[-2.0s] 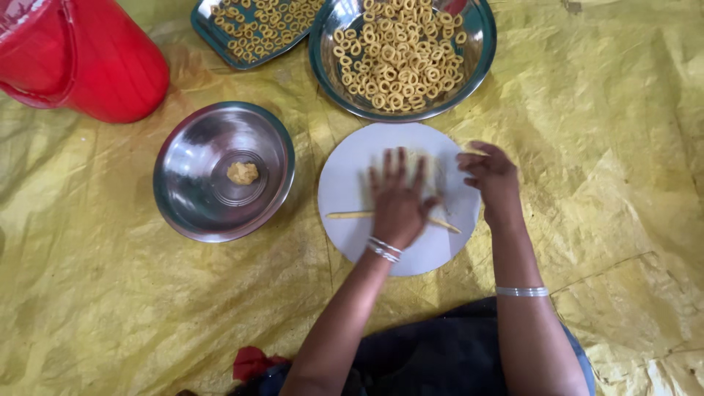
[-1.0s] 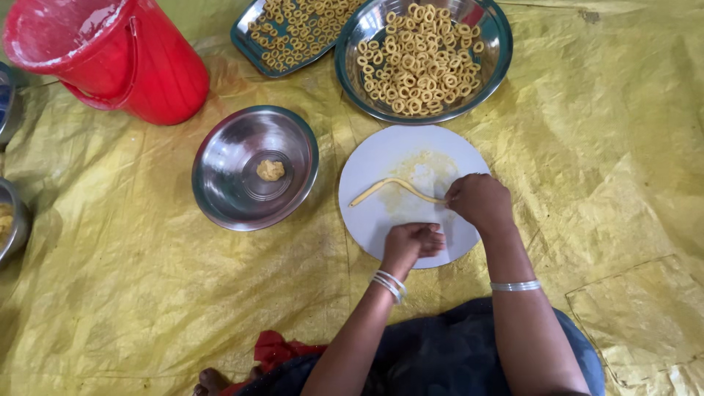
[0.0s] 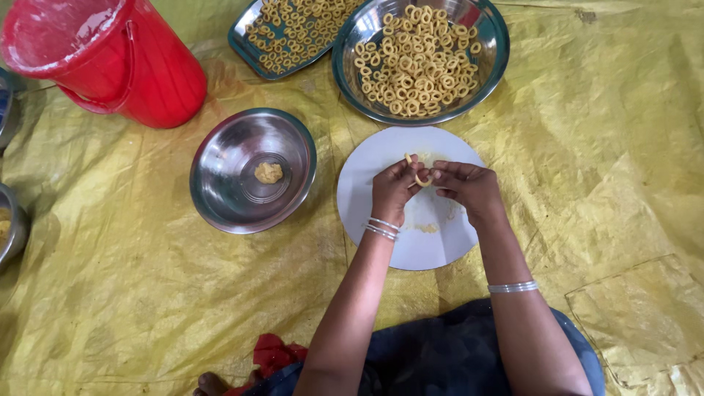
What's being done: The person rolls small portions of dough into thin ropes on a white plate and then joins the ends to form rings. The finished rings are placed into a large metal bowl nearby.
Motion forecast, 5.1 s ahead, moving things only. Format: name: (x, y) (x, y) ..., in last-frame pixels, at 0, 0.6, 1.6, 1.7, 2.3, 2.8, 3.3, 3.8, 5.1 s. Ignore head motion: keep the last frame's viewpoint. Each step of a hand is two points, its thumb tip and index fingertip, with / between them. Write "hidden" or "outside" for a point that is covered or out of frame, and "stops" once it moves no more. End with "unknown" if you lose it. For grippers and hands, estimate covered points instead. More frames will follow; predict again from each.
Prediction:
thin yellow dough rope: (410, 161) (401, 162) (417, 169) (413, 167) (396, 191) (401, 202) (395, 180) (397, 195) (404, 193)
left hand: (415, 163)/(420, 164) (406, 167)/(407, 159) (414, 196)/(414, 161) (410, 191)/(411, 168) (426, 198)/(408, 160) (479, 229)/(438, 188) (472, 185)/(442, 143) (473, 188)/(450, 149) (387, 191)/(385, 194)
right hand: (440, 175)/(439, 167) (437, 182)/(435, 184) (443, 164)/(445, 149) (454, 158)/(457, 144) (474, 167)/(483, 155) (475, 165)/(489, 146) (475, 166)/(488, 148) (472, 168)/(485, 150) (456, 205)/(455, 199)

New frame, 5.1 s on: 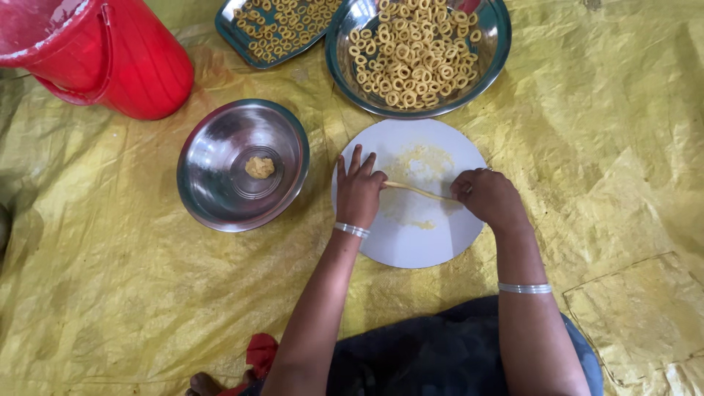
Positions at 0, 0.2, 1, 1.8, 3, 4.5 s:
thin yellow dough rope: (400, 186) (400, 184) (404, 140) (412, 163) (395, 177) (394, 181)
small yellow dough ring: hidden hidden hidden (419, 175) (414, 196) hidden
left hand: (383, 183)/(381, 186) (381, 182)/(381, 169) (409, 147)/(409, 138) (409, 166)/(416, 171) (407, 188)/(411, 193) (415, 144)/(409, 138)
right hand: (455, 198)/(453, 192) (448, 206)/(449, 196) (435, 175)/(436, 167) (426, 174)/(429, 165) (424, 185)/(419, 177) (426, 181)/(426, 171)

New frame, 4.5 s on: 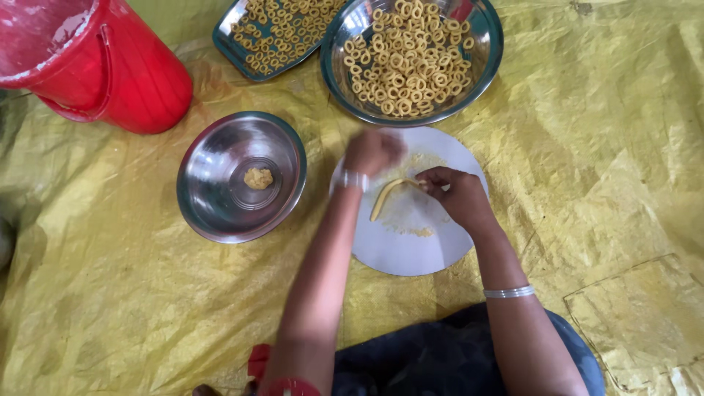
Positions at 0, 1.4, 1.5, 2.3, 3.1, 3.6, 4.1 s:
thin yellow dough rope: (391, 186) (381, 188) (381, 183) (407, 163) (396, 172) (398, 173) (400, 176)
left hand: (411, 148)/(405, 143) (393, 191)/(395, 187) (393, 187)/(394, 181) (415, 185)/(408, 166) (416, 192)/(417, 192) (409, 196)/(409, 182) (410, 195)/(413, 181)
right hand: (422, 186)/(422, 175) (426, 187)/(424, 177) (427, 185)/(423, 175) (421, 187)/(424, 174) (426, 196)/(413, 184) (440, 187)/(419, 176) (433, 181)/(428, 169)

